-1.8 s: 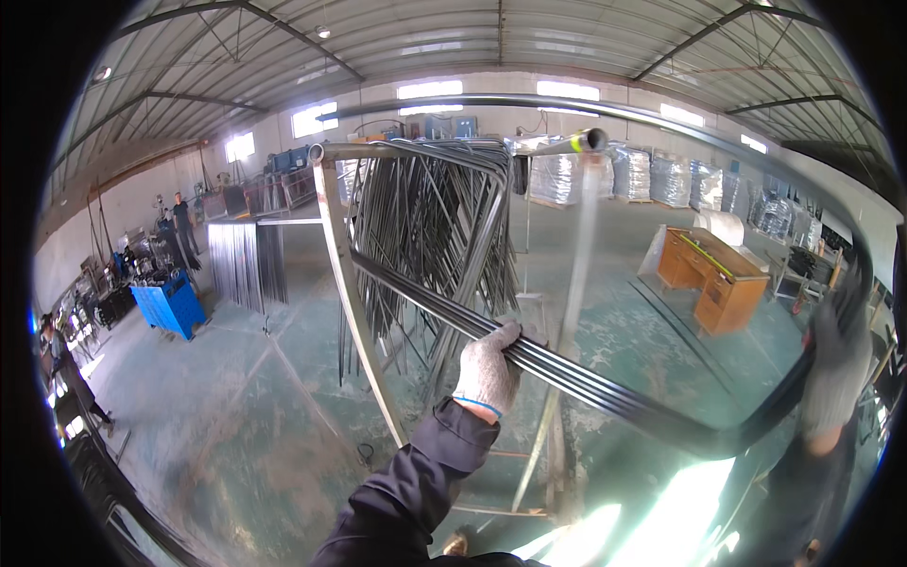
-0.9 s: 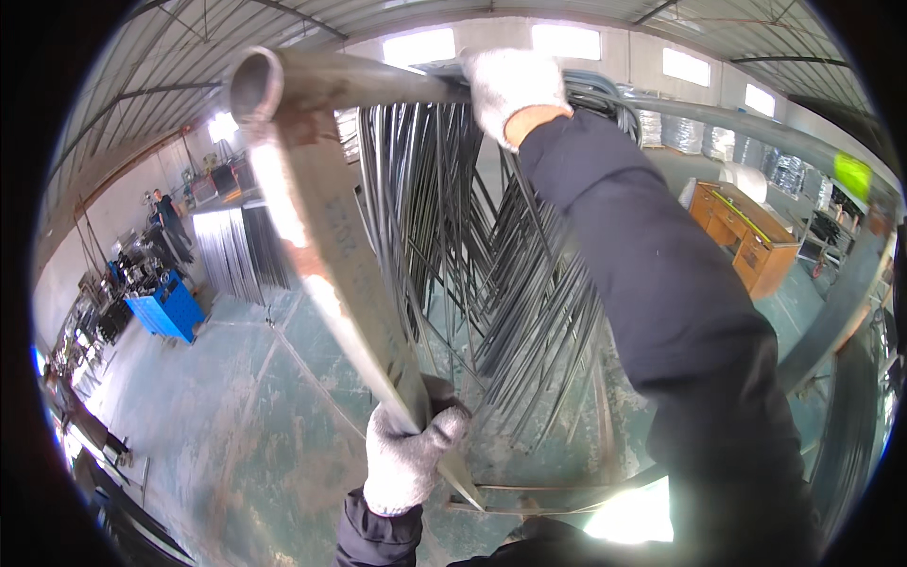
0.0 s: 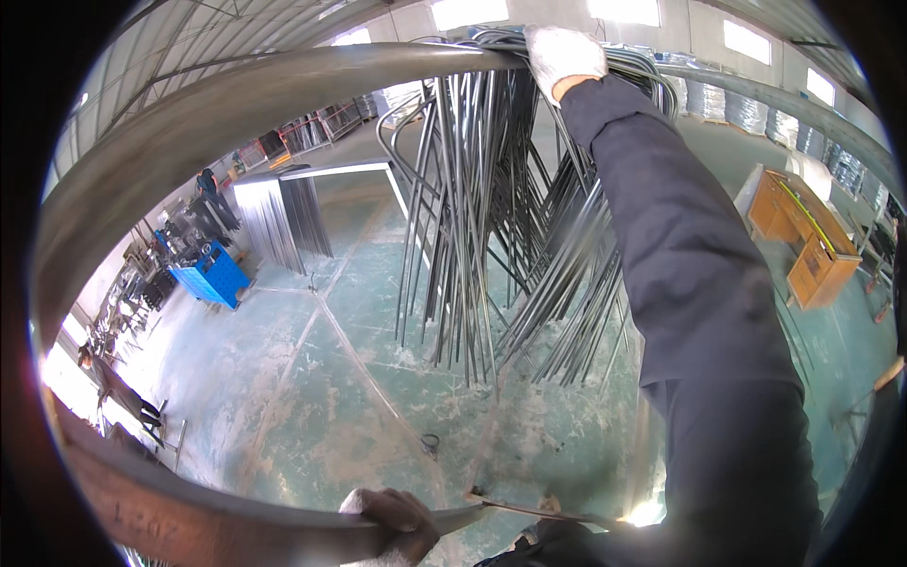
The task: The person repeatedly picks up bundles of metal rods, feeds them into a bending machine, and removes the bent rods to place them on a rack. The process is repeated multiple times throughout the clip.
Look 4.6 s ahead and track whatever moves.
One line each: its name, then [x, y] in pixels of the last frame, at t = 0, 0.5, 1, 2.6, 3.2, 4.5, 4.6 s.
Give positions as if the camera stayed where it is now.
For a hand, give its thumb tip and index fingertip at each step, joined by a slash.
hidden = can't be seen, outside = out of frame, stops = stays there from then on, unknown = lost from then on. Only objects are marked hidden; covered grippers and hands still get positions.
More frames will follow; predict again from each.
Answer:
bundle of dark metal rods: [621, 65] [610, 83] [610, 83] hidden hidden hidden hidden
left hand: [427, 519]/[399, 519] [413, 515]/[396, 491] [446, 499]/[446, 492] unknown
right hand: [544, 46]/[541, 42] [589, 436]/[612, 408] outside unknown

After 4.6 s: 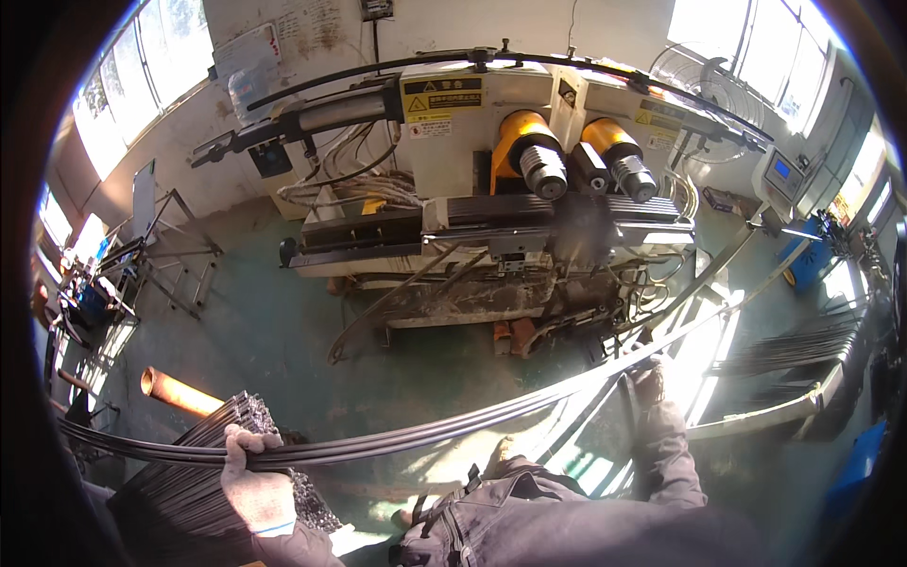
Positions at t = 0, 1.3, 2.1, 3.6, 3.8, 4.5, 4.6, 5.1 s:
bundle of dark metal rods: [439, 431] [513, 223] [561, 219] [482, 238] [470, 238] [524, 285] [524, 298] [516, 265]
left hand: [224, 438]/[229, 433] [321, 213]/[330, 217] [337, 223]/[350, 221] [215, 250]/[225, 247] [218, 247]/[228, 243] [259, 292]/[278, 283] [303, 300]/[321, 291] [343, 266]/[364, 265]
right hand: [642, 355]/[636, 339] [600, 210]/[595, 211] [608, 217]/[592, 222] [581, 395]/[584, 399] [588, 406]/[591, 408] [559, 348]/[564, 349] [566, 345]/[570, 347] [573, 325]/[576, 332]

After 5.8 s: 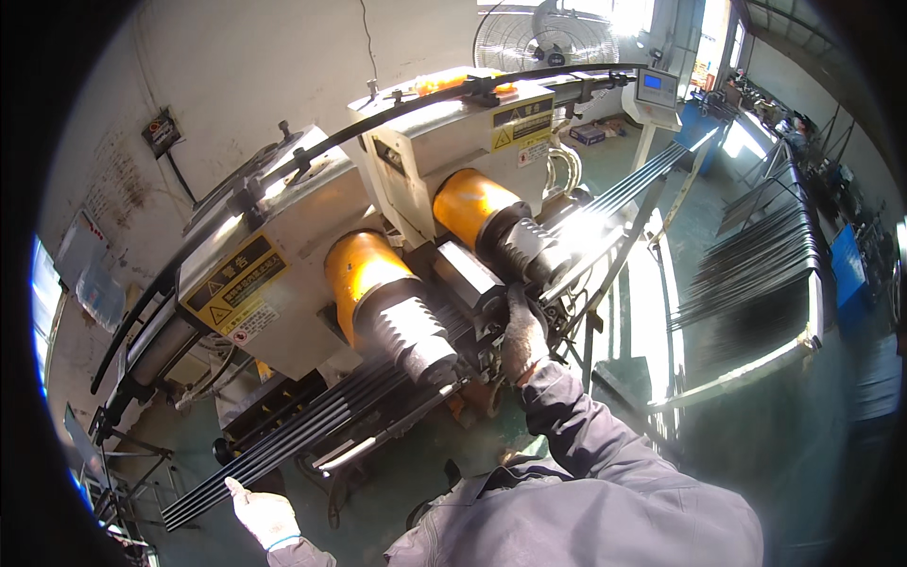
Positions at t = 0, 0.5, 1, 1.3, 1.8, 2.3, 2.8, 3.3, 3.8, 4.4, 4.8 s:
left hand: [225, 483]/[238, 498] [157, 437]/[172, 424] [136, 294]/[133, 278] [225, 203]/[245, 178] [275, 154]/[262, 145] [269, 158]/[256, 141] [275, 175]/[285, 166] [237, 170]/[251, 153] [250, 215]/[254, 164] [246, 195]/[250, 169] [242, 225]/[243, 183]
right hand: [517, 284]/[496, 297] [502, 287]/[485, 290] [495, 282]/[487, 270] [495, 292]/[486, 274] [490, 297]/[478, 273] [489, 294]/[479, 272] [487, 299]/[477, 277] [485, 299]/[477, 286] [491, 299]/[480, 293] [492, 296]/[481, 295] [492, 302]/[486, 304]

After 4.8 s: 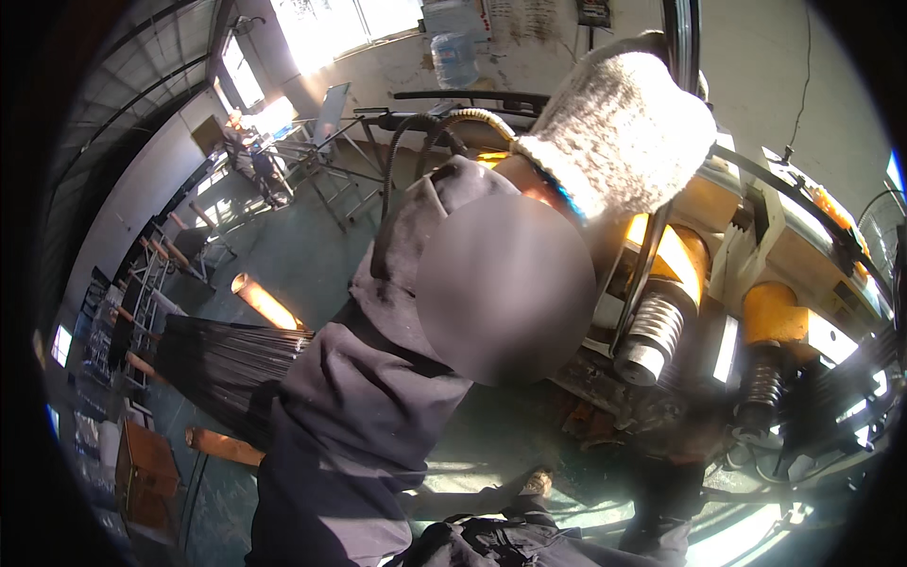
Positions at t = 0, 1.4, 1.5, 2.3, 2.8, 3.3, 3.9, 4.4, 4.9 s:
bundle of dark metal rods: hidden hidden hidden hidden hidden hidden [231, 397] [223, 411] [253, 432]

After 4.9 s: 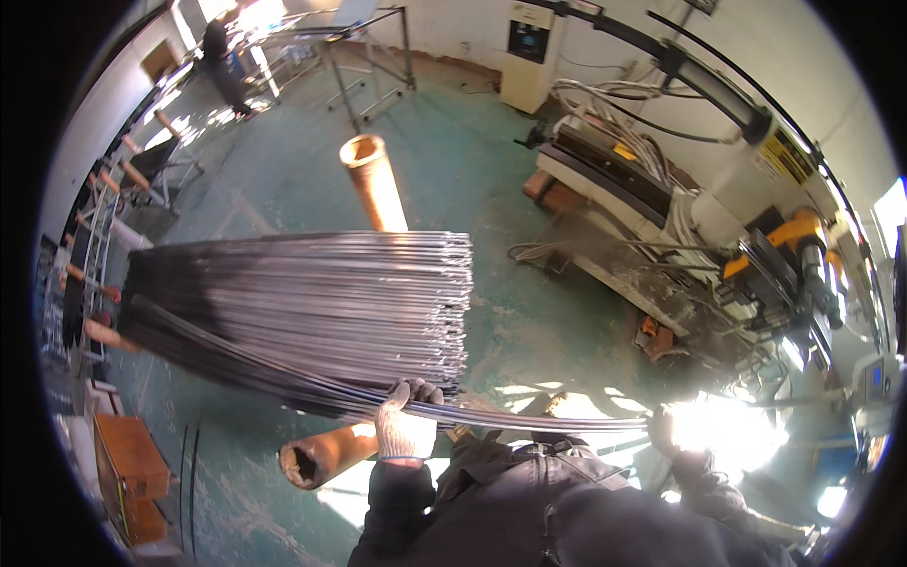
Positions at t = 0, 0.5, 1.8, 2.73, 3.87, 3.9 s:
bundle of dark metal rods: [383, 404] [691, 337] [760, 279] [778, 295] [728, 261] [726, 258]
left hand: [403, 381]/[408, 386] [625, 237]/[625, 236] [677, 174]/[677, 193] [656, 157]/[660, 160] [550, 106]/[558, 108] [537, 100]/[544, 101]
right hand: [648, 422]/[654, 415] [746, 388]/[742, 376] [789, 309]/[789, 312] [801, 309]/[796, 304] [707, 398]/[706, 401] [698, 400]/[696, 404]

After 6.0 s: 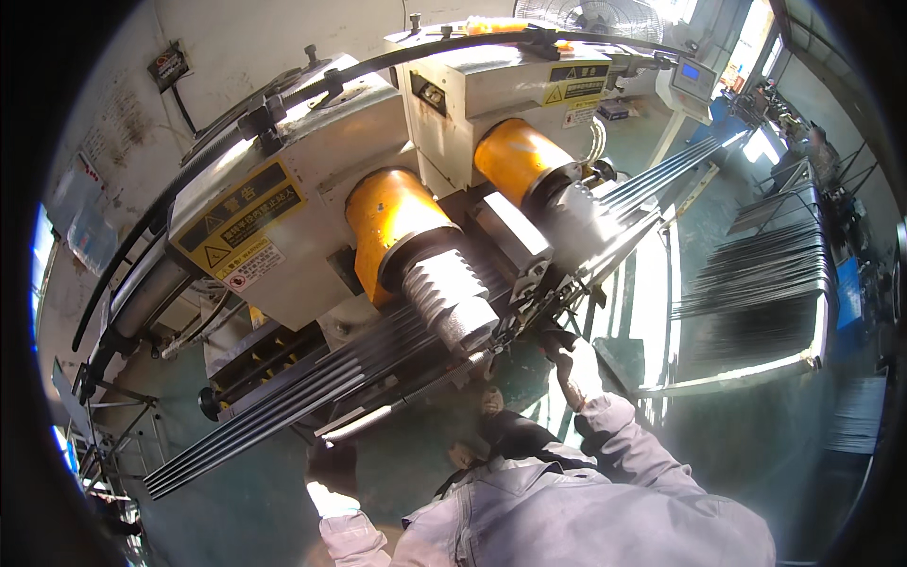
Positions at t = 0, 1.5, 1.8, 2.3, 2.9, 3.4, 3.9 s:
bundle of dark metal rods: [489, 291] [507, 289] [510, 287] [507, 287] [505, 287] [510, 283] [508, 297]
left hand: [336, 449]/[334, 441] [122, 199]/[130, 180] [266, 101]/[279, 85] [305, 90]/[320, 77] [313, 66]/[322, 72] outside [306, 105]/[302, 68]
right hand: [549, 341]/[547, 337] [527, 237]/[520, 227] [530, 240]/[522, 226] [528, 240]/[520, 227] [525, 239]/[518, 229] [514, 246]/[515, 233] [515, 260]/[506, 256]

